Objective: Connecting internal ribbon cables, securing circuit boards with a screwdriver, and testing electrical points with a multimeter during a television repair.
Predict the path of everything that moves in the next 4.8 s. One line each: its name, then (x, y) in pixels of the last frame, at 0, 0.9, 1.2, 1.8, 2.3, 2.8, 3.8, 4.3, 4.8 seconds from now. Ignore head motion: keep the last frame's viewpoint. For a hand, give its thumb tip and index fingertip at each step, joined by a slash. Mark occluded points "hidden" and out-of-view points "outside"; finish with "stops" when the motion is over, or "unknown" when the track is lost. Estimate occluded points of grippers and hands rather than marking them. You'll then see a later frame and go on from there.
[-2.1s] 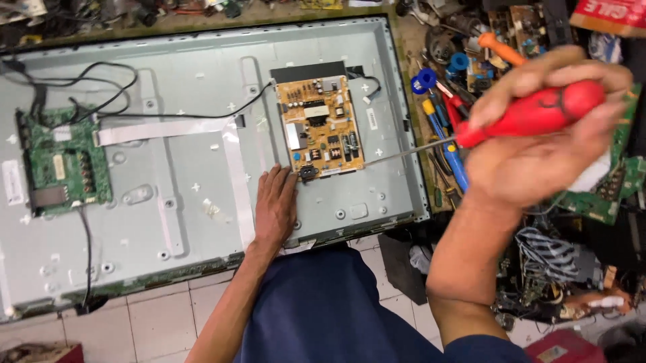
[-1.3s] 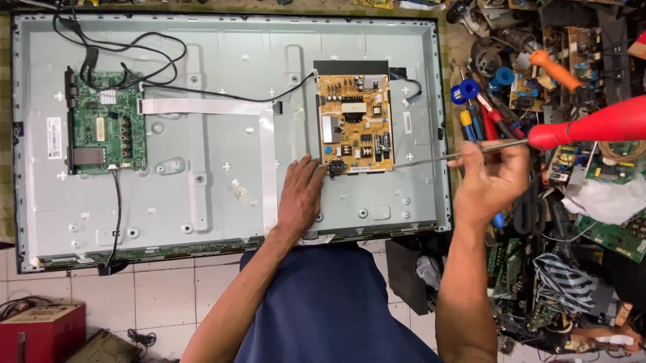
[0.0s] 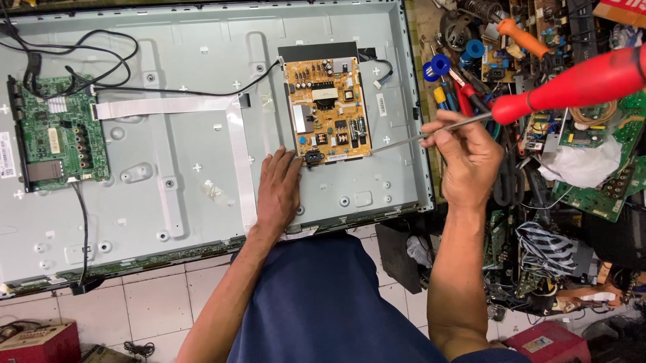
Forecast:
long red-handled screwdriver: (510, 109) (515, 123) (551, 136) (468, 147) (465, 155) (469, 165) (432, 173) (396, 131) (351, 133)
left hand: (299, 174)/(301, 159) (298, 174)/(301, 159) (297, 175)/(300, 159) (288, 195)/(291, 185) (209, 167)/(212, 163) (261, 198)/(263, 187) (293, 211)/(296, 202) (319, 175)/(316, 153) (325, 155)/(325, 149)
right hand: (435, 130)/(438, 119) (424, 135)/(429, 122) (464, 145)/(477, 123) (409, 161)/(418, 143) (398, 158)/(403, 144) (381, 160)/(383, 148) (336, 166)/(337, 156) (318, 153)/(315, 137) (438, 136)/(402, 52)

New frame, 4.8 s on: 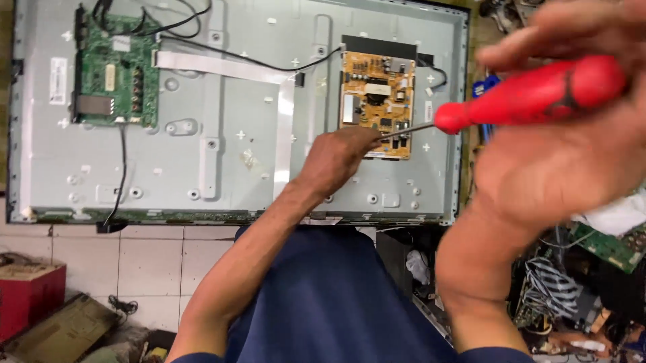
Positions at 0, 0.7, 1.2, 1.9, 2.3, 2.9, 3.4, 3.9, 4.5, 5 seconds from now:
long red-handled screwdriver: (490, 108) (431, 118) (445, 116) (477, 113) (484, 121) (484, 117) (484, 116) (525, 135) (530, 161) (511, 178)
left hand: (378, 144)/(379, 139) (368, 144)/(367, 138) (370, 147)/(377, 126) (356, 149)/(349, 133) (338, 152)/(339, 145) (340, 152)/(340, 145) (341, 152)/(340, 145) (340, 154)/(339, 139) (316, 135)/(312, 121) (246, 145)/(242, 133)
right hand: (639, 112)/(561, 39) (547, 90)/(491, 52) (549, 68)/(507, 84) (380, 128)/(392, 122) (388, 132)/(394, 129) (390, 132)/(393, 122) (388, 136)/(392, 124) (419, 141)/(426, 125) (468, 149)/(479, 134) (483, 167)/(488, 151)

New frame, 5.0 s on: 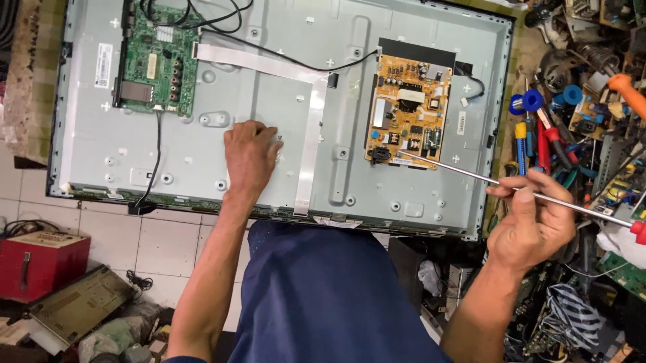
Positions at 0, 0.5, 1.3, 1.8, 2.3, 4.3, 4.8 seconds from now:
long red-handled screwdriver: (555, 202) (590, 218) (573, 121) (502, 133) (502, 133) (534, 149) (534, 149)
gray analog multimeter: hidden hidden hidden hidden hidden (558, 281) (454, 229)
red test probe with lead: hidden hidden hidden hidden hidden (462, 328) (385, 289)
left hand: (277, 142)/(274, 130) (328, 127)/(327, 126) (338, 125)/(337, 124) (339, 127)/(339, 126) (341, 130)/(340, 126) (514, 305)/(518, 250) (438, 256)/(436, 214)
right hand: (525, 187)/(531, 171) (502, 185)/(506, 172) (546, 169)/(545, 162) (503, 167)/(506, 162) (508, 163)/(513, 159) (562, 322)/(571, 317) (410, 283)/(403, 277)

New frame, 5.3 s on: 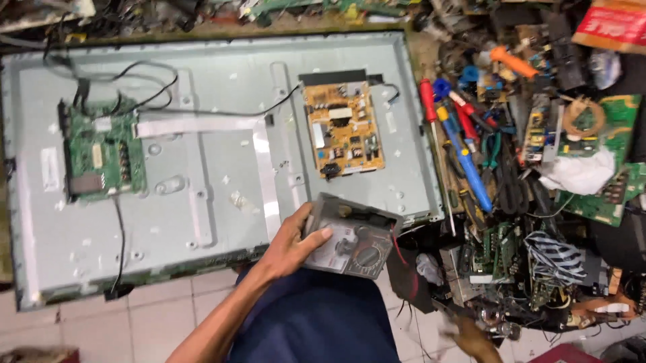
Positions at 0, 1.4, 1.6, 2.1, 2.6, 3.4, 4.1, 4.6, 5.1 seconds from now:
gray analog multimeter: (351, 237) (347, 191) (343, 194) (356, 199) (349, 193) (342, 188) (353, 219) (353, 146) (396, 119)
red test probe with lead: hidden hidden hidden hidden hidden hidden hidden (418, 323) (447, 337)
left hand: (329, 229)/(334, 209) (334, 187)/(329, 173) (336, 193)/(326, 185) (345, 174)/(349, 175) (330, 173)/(337, 174) (321, 176)/(326, 171) (320, 213)/(328, 208) (322, 143)/(315, 141) (394, 101)/(383, 100)
right hand: (437, 327)/(441, 314) (345, 223)/(355, 221) (346, 221)/(354, 229) (348, 221)/(349, 218) (343, 219)/(353, 223) (363, 233)/(366, 234) (385, 273)/(387, 278) (405, 291)/(402, 291) (434, 311)/(426, 315)

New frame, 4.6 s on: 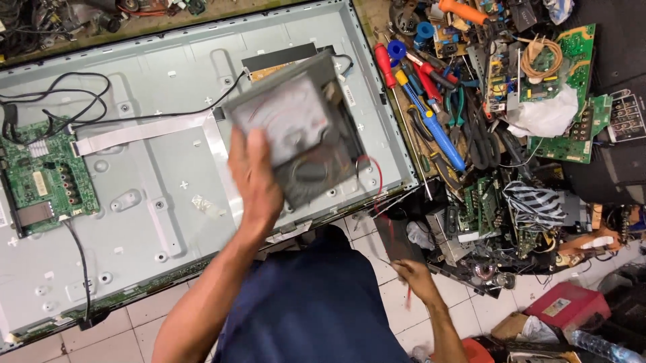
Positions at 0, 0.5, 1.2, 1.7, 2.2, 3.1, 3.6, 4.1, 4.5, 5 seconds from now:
gray analog multimeter: (295, 131) (349, 94) (360, 92) stops
red test probe with lead: (409, 292) (439, 301) (443, 297) (420, 269) (347, 285) (438, 263) (476, 289) (393, 265) (394, 258) (396, 252)
black test probe with lead: hidden (392, 289) (396, 277) (385, 258) (311, 222) (338, 259) (281, 235) (368, 258) (382, 266) (389, 253)
left hand: (254, 134)/(255, 133) (340, 77)/(332, 77) (349, 94)/(329, 65) (387, 268)/(398, 246) (322, 219)/(332, 217) (343, 263)/(347, 261) (273, 240)/(287, 233) (343, 266)/(350, 255) (240, 185)/(245, 178) (233, 91)/(227, 75)
right hand: (392, 265)/(389, 265) (423, 278)/(417, 283) (443, 279)/(434, 282) (485, 231)/(466, 244) (379, 250)/(358, 252) (489, 229)/(457, 246) (527, 269)/(525, 268) (393, 256)/(386, 252) (394, 238)/(387, 245) (396, 233)/(390, 242)

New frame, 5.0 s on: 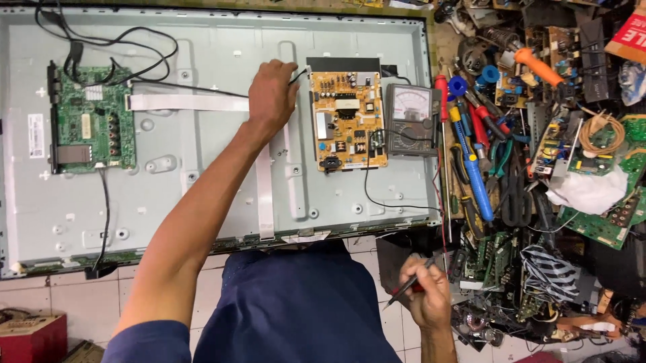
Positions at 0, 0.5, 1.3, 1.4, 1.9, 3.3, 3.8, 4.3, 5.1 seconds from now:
red test probe with lead: (414, 287) (437, 263) (406, 184) (407, 185) (408, 185) (403, 190) (406, 205) (406, 226) (420, 259)
black test probe with lead: (406, 286) (425, 260) (400, 175) (400, 175) (400, 178) (393, 179) (401, 184) (403, 203) (417, 238)
black cable with white connector: (222, 92) (220, 94) (220, 99) (220, 98) (221, 97) (215, 104) (215, 104) (220, 100) (239, 102)
left hand: (294, 85)/(294, 69) (301, 73)/(303, 71) (305, 99)/(306, 94) (306, 98)/(307, 94) (308, 92)/(307, 95) (83, 190)/(79, 185) (140, 76)/(134, 63) (276, 111)/(275, 98) (80, 48)/(59, 62)
right hand: (418, 269)/(409, 275) (445, 240)/(434, 246) (415, 160)/(408, 171) (416, 159)/(409, 171) (414, 161)/(406, 171) (406, 163)/(400, 173) (409, 175)/(405, 180) (413, 189)/(411, 190) (421, 225)/(424, 222)

